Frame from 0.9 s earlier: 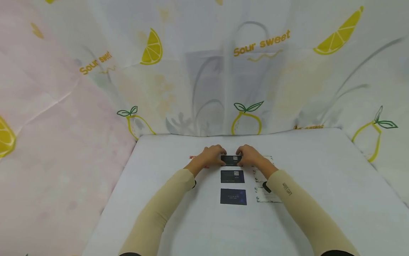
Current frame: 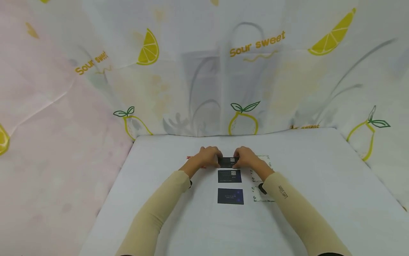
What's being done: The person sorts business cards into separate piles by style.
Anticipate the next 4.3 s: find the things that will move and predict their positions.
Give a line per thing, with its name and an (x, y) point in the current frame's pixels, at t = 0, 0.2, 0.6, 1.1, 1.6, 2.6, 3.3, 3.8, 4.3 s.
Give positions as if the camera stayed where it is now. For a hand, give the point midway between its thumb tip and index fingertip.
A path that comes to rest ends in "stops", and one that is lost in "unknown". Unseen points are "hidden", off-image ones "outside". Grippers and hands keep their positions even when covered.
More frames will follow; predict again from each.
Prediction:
left hand: (218, 163) (218, 163) (218, 163) (218, 164) (218, 163) (218, 164) (219, 166) (220, 171) (221, 178)
right hand: (231, 163) (230, 163) (231, 164) (231, 163) (231, 163) (232, 163) (233, 166) (231, 171) (231, 178)

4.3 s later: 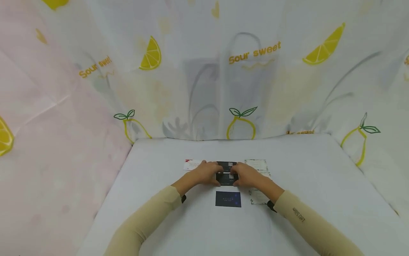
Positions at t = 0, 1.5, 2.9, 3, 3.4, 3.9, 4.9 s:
black business card with QR code: (227, 179) (228, 176) (227, 166) stops
left hand: (219, 181) (220, 177) (219, 168) stops
right hand: (229, 181) (230, 171) (229, 168) stops

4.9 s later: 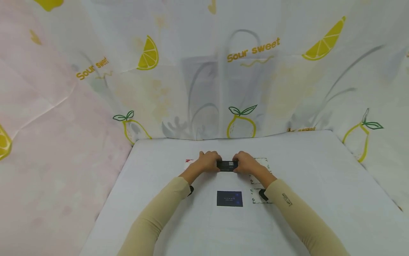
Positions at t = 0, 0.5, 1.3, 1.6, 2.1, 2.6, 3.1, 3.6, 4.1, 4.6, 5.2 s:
left hand: (217, 167) (218, 167) (217, 168) (217, 167) (218, 167) (218, 167) (217, 167) (220, 167) (219, 170) (221, 182) (222, 195)
right hand: (230, 167) (231, 166) (231, 167) (231, 167) (231, 167) (231, 167) (230, 168) (228, 167) (228, 171) (231, 182) (229, 198)

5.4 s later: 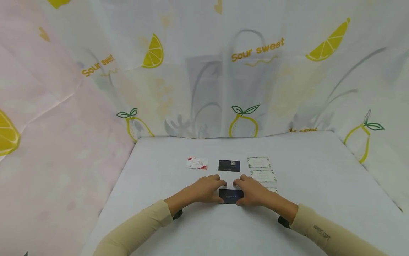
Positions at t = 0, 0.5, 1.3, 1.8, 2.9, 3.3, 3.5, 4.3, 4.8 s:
dark blue business card: (231, 196) (231, 196) (231, 192) (230, 181) (229, 163) stops
left hand: (222, 196) (222, 197) (222, 193) (220, 181) (221, 164) stops
right hand: (231, 196) (232, 199) (234, 188) (232, 180) (232, 165) stops

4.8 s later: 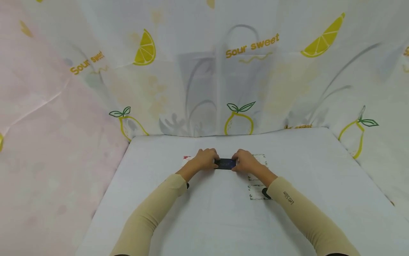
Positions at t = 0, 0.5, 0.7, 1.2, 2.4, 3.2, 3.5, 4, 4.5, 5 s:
white card with green leafy border: (259, 159) (259, 159) (259, 159) (259, 159) (257, 161) (257, 164) stops
left hand: (216, 164) (216, 165) (217, 164) (225, 159) (248, 164) stops
right hand: (229, 165) (229, 165) (230, 163) (248, 157) (256, 160) (257, 164) stops

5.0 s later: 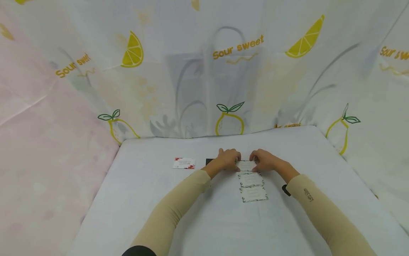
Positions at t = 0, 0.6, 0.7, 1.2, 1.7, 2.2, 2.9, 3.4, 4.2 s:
white card with green leafy border: (251, 179) (251, 179) (251, 179) (251, 179) (251, 180) (250, 179) (249, 179) (252, 174) (250, 163)
left hand: (237, 166) (238, 168) (238, 168) (241, 171) (244, 179) (242, 180) (241, 180) (245, 174) (240, 164)
right hand: (249, 166) (248, 168) (249, 168) (250, 171) (251, 181) (251, 180) (251, 180) (253, 169) (249, 164)

